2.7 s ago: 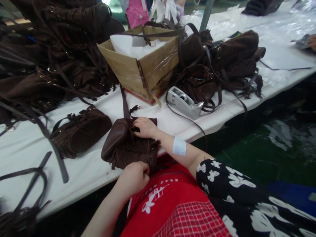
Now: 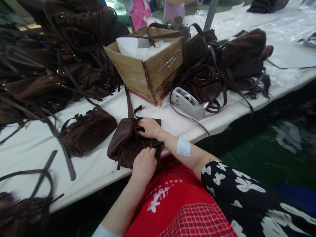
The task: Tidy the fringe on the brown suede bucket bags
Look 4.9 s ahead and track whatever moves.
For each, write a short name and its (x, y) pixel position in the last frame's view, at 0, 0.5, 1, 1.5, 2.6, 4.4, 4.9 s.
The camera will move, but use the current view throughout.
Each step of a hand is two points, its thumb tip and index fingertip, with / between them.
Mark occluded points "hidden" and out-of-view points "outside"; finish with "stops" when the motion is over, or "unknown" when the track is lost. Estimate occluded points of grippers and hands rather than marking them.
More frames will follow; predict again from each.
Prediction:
left hand: (152, 156)/(155, 155) (151, 163)/(155, 162) (149, 177)/(150, 183) (145, 166)/(150, 157) (138, 180)/(140, 189) (149, 162)/(150, 164) (150, 172)/(154, 172)

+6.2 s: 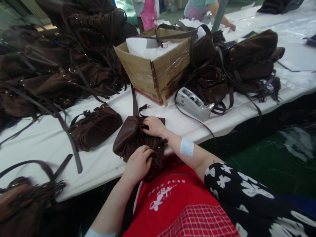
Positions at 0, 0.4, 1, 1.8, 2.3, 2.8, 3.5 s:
left hand: (151, 157)/(155, 154) (152, 155)/(154, 156) (163, 196)/(166, 204) (149, 156)/(152, 155) (147, 159)/(150, 158) (146, 159)/(150, 160) (147, 172)/(151, 175)

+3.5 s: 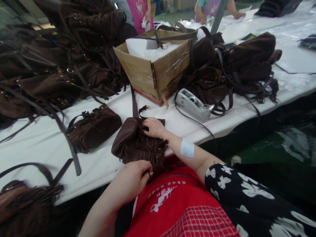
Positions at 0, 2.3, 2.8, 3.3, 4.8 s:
brown suede fringed bucket bag: (138, 144) (141, 121) (137, 145) (142, 145) (139, 147)

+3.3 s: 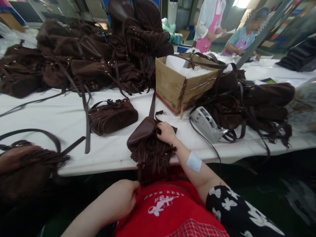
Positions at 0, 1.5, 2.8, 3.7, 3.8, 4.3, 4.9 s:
left hand: (133, 196)/(137, 203) (145, 178)/(151, 174) (155, 159)/(157, 158) (162, 183)/(159, 184) (166, 189)/(159, 188) (158, 191)/(162, 181) (146, 156)/(148, 154)

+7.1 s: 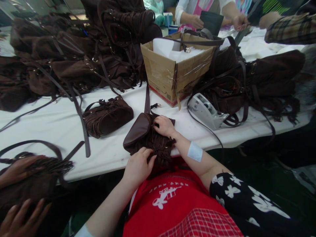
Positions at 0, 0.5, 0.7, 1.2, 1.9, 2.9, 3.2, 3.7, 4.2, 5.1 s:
left hand: (154, 156)/(153, 153) (155, 152)/(155, 152) (155, 151)/(156, 152) (155, 151)/(156, 149) (154, 181)/(155, 183) (151, 163)/(154, 162) (140, 154)/(143, 156) (136, 188)/(138, 196) (137, 148)/(140, 148) (124, 164)/(128, 162)

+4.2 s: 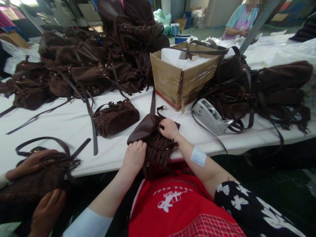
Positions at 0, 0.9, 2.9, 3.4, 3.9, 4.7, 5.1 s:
brown suede fringed bucket bag: (153, 142) (153, 142) (151, 122) (154, 130) (157, 139) (156, 150) (152, 150)
left hand: (142, 148)/(145, 149) (130, 163)/(133, 162) unknown
right hand: (159, 128)/(159, 127) (158, 128)/(158, 128) (153, 131)/(154, 124) unknown

